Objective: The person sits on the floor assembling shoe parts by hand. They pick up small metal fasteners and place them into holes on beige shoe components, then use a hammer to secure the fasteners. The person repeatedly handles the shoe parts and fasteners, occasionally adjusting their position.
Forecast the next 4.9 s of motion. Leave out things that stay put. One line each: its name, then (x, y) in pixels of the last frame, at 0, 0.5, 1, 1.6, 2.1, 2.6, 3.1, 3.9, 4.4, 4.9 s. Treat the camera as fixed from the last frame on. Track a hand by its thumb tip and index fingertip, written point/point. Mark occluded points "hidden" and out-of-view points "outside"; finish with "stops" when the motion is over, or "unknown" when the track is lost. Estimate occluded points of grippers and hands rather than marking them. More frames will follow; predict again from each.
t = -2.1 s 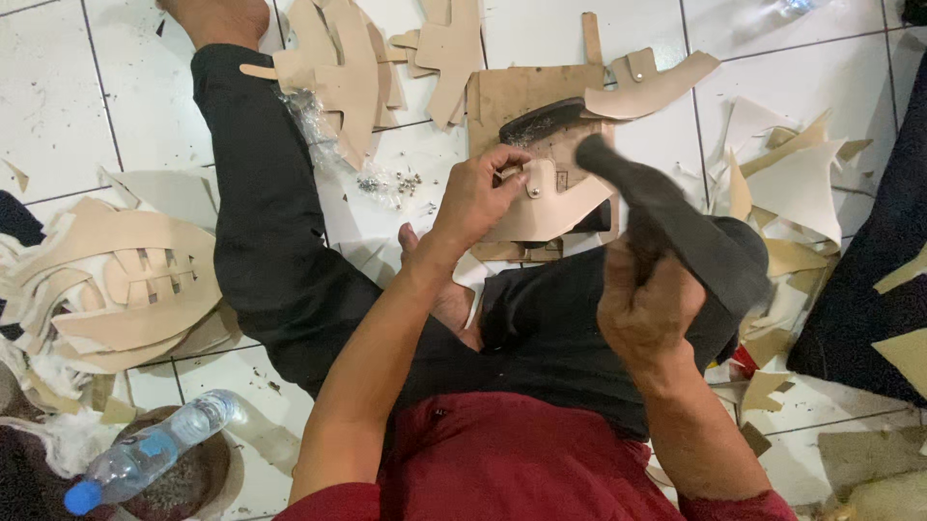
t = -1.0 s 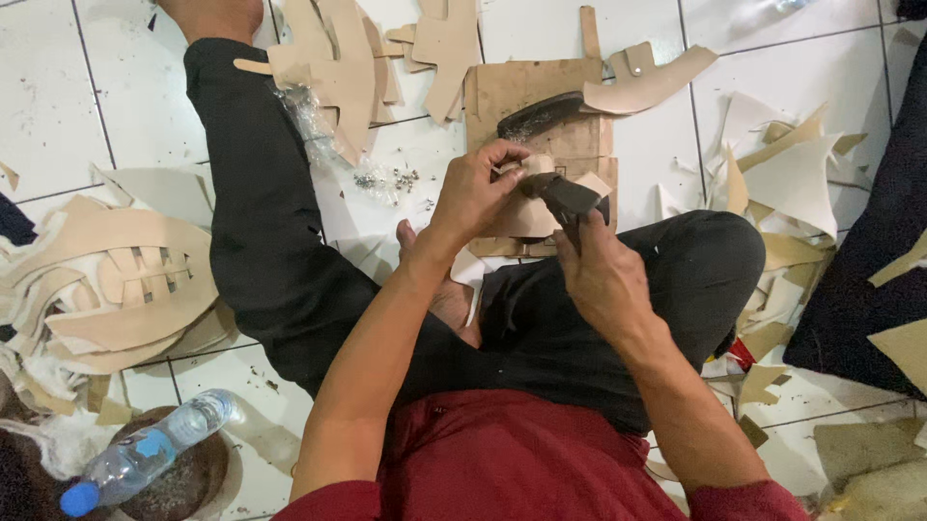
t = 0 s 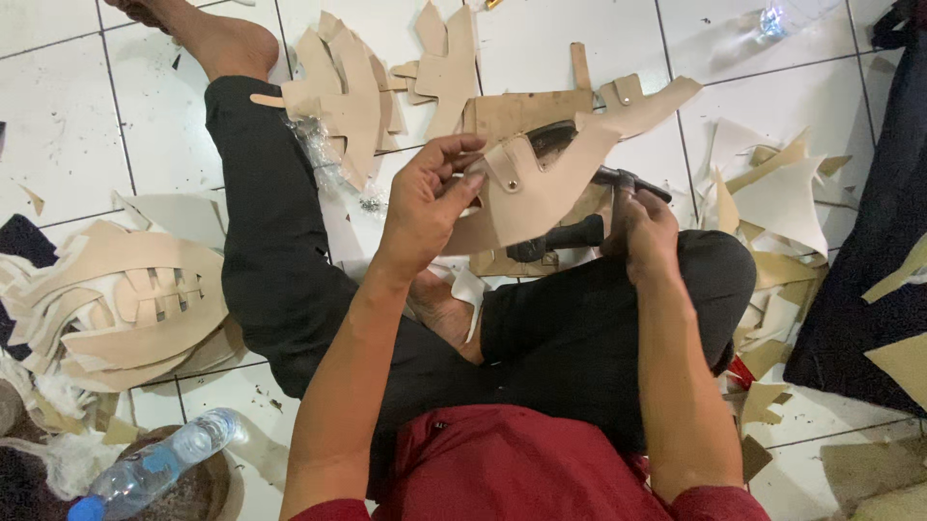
beige shoe piece with riveted tab: (539, 191) (568, 280) (555, 295) (565, 329) (561, 325) (597, 311) (648, 121) stops
beige shoe piece with narrow strap: (448, 77) (448, 77) (448, 77) (448, 77) (448, 77) (448, 77) (448, 77) (448, 77) (445, 76) (453, 214)
left hand: (483, 182)/(482, 146) (529, 282)/(529, 237) (529, 270)/(539, 258) (526, 319)/(530, 314) (517, 319)/(525, 335) (482, 325)/(480, 303) (437, 291)/(440, 287) (433, 161)/(429, 159) (448, 132)/(433, 130) (456, 279)/(441, 283)
right hand: (621, 203)/(630, 196) (568, 283)/(571, 270) (558, 289)/(561, 278) (552, 336)/(567, 322) (574, 331)/(563, 331) (578, 328)/(591, 306) (671, 156)/(715, 151) (624, 216)/(615, 219) (627, 209)/(615, 212) (599, 243)/(578, 258)

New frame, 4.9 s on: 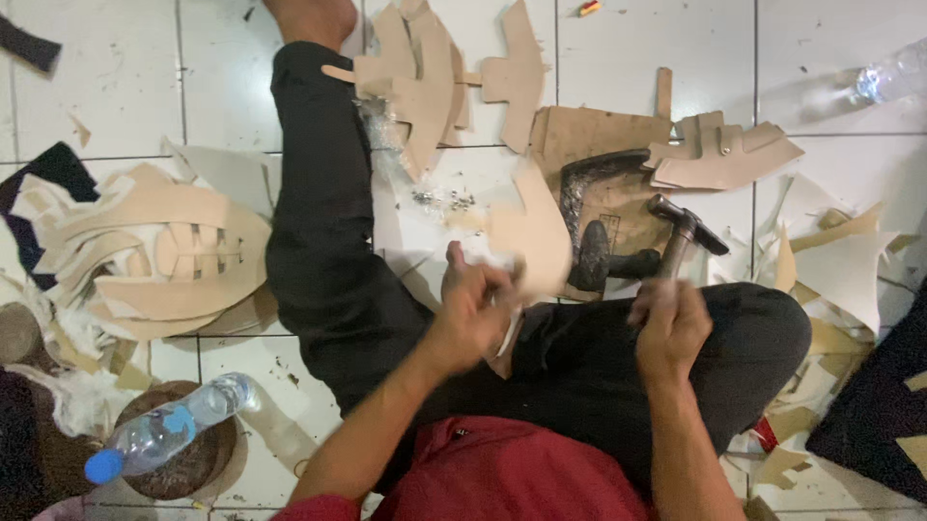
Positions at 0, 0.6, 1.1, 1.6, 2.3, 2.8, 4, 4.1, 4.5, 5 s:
beige shoe piece with narrow strap: (530, 234) (482, 349) (450, 336) (488, 336) (498, 326) (500, 311) (412, 253) (416, 252) (421, 247) (500, 276)
left hand: (524, 303)/(507, 304) (492, 362)/(498, 333) (471, 334)/(473, 317) (500, 345)/(503, 334) (477, 338)/(492, 299) (460, 282)/(487, 268) (369, 247)/(388, 242) (374, 252)/(391, 245) (379, 255)/(395, 246) (462, 288)/(468, 263)
right hand: (669, 288)/(641, 298) (502, 361)/(503, 323) (464, 348)/(473, 315) (508, 346)/(514, 328) (515, 353)/(509, 333) (509, 331)/(503, 302) (479, 233)/(487, 233) (480, 233)/(489, 233) (493, 239)/(498, 242) (534, 324)/(532, 322)

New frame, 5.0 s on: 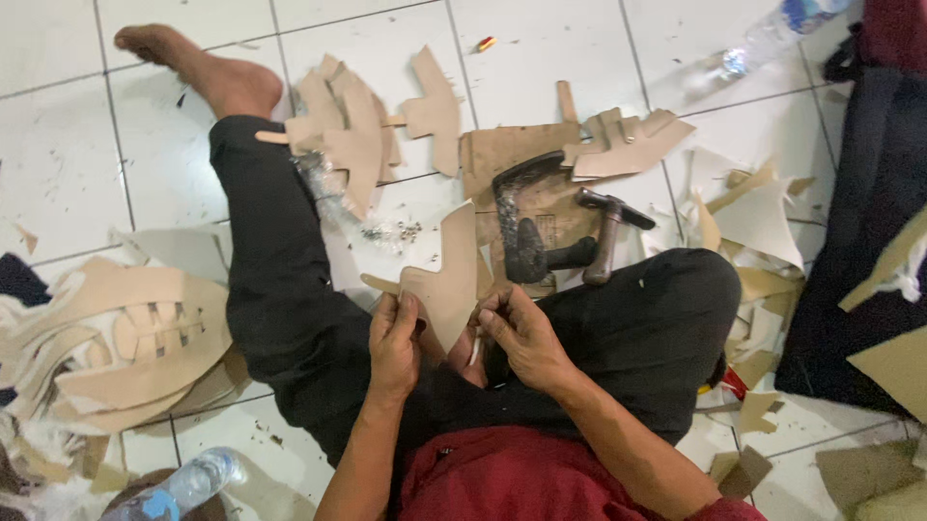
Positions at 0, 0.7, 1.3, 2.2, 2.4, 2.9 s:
beige shoe piece with narrow strap: (448, 284) (509, 301) (519, 303) (519, 308) stops
left hand: (413, 301)/(416, 278) (464, 307)/(476, 327) (484, 319)/(493, 310) (499, 321)/(495, 313) (495, 323)/(486, 310) (507, 325)/(496, 305)
right hand: (485, 319)/(484, 318) (521, 306)/(505, 293) (512, 311)/(507, 297) (498, 320)/(494, 307) (501, 322)/(501, 310) (506, 325)/(503, 309)

